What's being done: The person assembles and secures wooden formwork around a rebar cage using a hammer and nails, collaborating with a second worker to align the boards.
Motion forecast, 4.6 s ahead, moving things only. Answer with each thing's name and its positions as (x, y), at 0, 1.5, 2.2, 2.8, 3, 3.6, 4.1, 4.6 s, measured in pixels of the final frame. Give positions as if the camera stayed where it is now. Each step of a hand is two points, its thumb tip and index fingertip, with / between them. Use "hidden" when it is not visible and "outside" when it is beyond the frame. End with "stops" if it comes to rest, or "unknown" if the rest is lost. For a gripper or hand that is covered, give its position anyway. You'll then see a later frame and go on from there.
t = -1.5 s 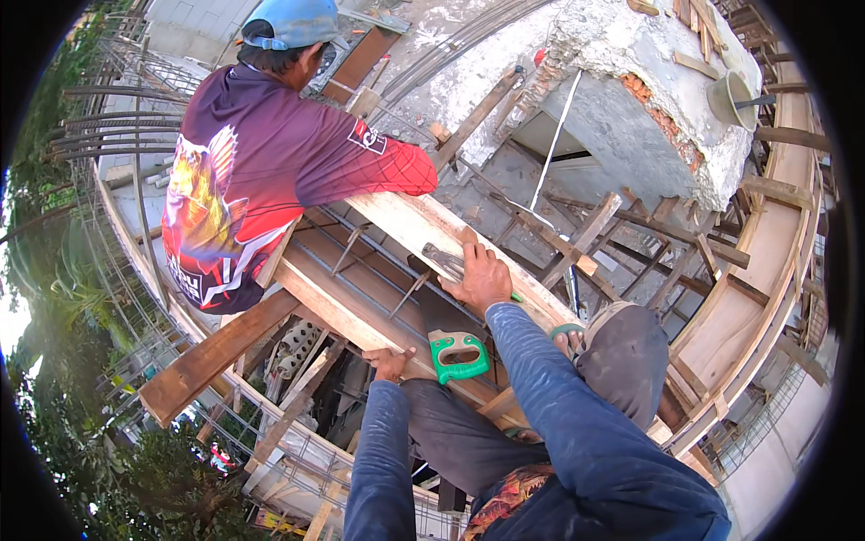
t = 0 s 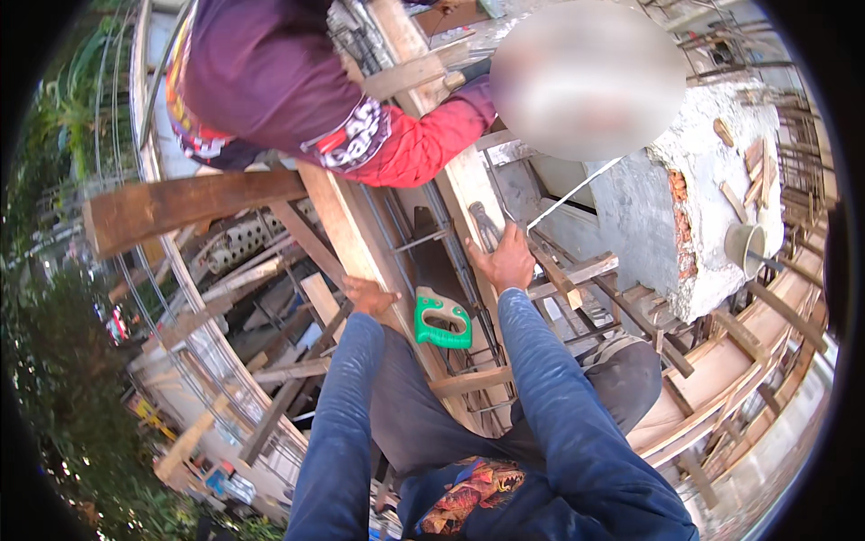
left hand: (402, 296)/(351, 277) (380, 295)/(331, 280) (382, 295)/(342, 281) (402, 293)/(345, 280) stops

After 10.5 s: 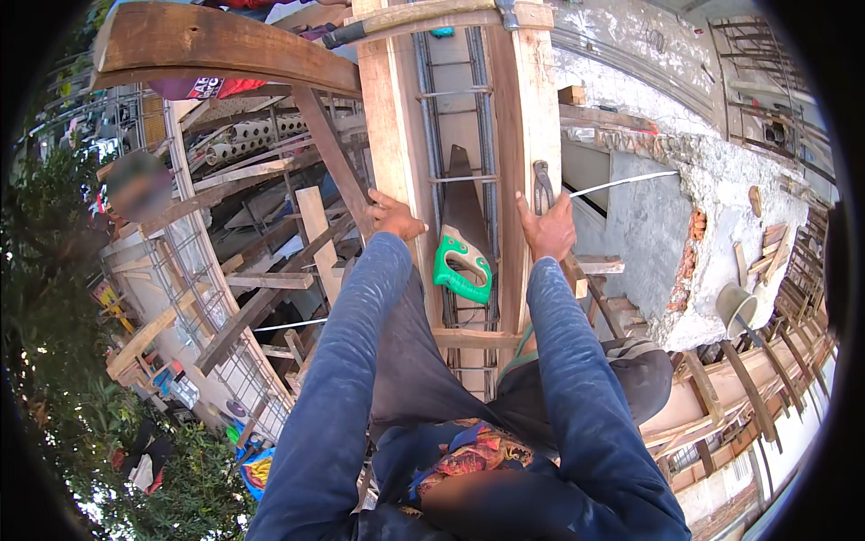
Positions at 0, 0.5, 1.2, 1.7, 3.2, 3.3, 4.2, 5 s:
metal pincers with a green handle: (543, 189) (543, 189) (545, 190) (559, 190) (458, 110) (460, 106) (448, 96) (448, 96)
right hand: (520, 196)/(562, 197) (521, 196)/(563, 194) (531, 193)/(567, 190) (549, 188)/(573, 198) (451, 103)/(465, 105) (453, 100)/(466, 103) (514, 110)/(525, 99) (532, 103)/(558, 106)

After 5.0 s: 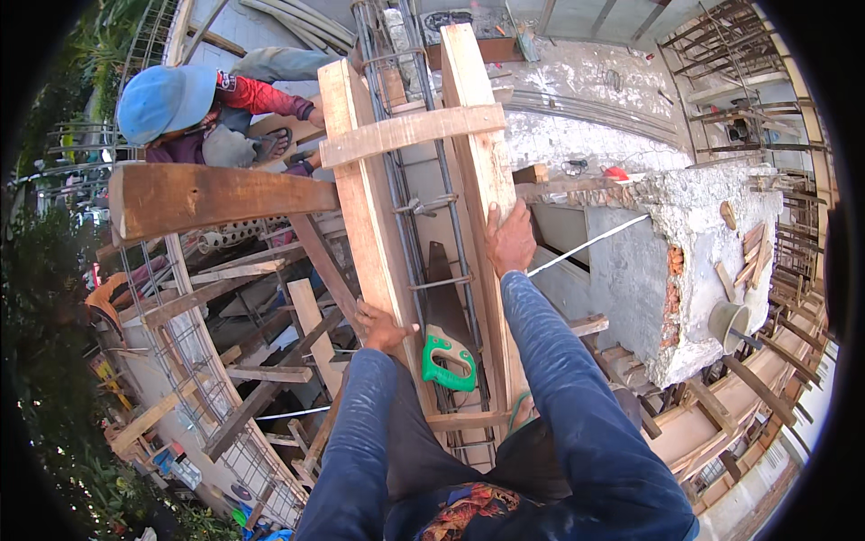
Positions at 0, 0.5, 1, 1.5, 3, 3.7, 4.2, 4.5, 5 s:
left hand: (410, 331)/(357, 303) (346, 213)/(353, 236) (340, 227)/(345, 260) (337, 222)/(343, 255) (345, 229)/(348, 254) (348, 236)/(357, 257) (352, 237)/(354, 249) (354, 235)/(353, 244) (345, 240)/(346, 257)
right hand: (497, 205)/(521, 201) (497, 215)/(524, 209) (491, 225)/(520, 216) (487, 221)/(515, 213) (495, 222)/(520, 219) (525, 108)/(544, 110) (462, 65)/(489, 61) (465, 65)/(495, 65) (449, 61)/(478, 64)

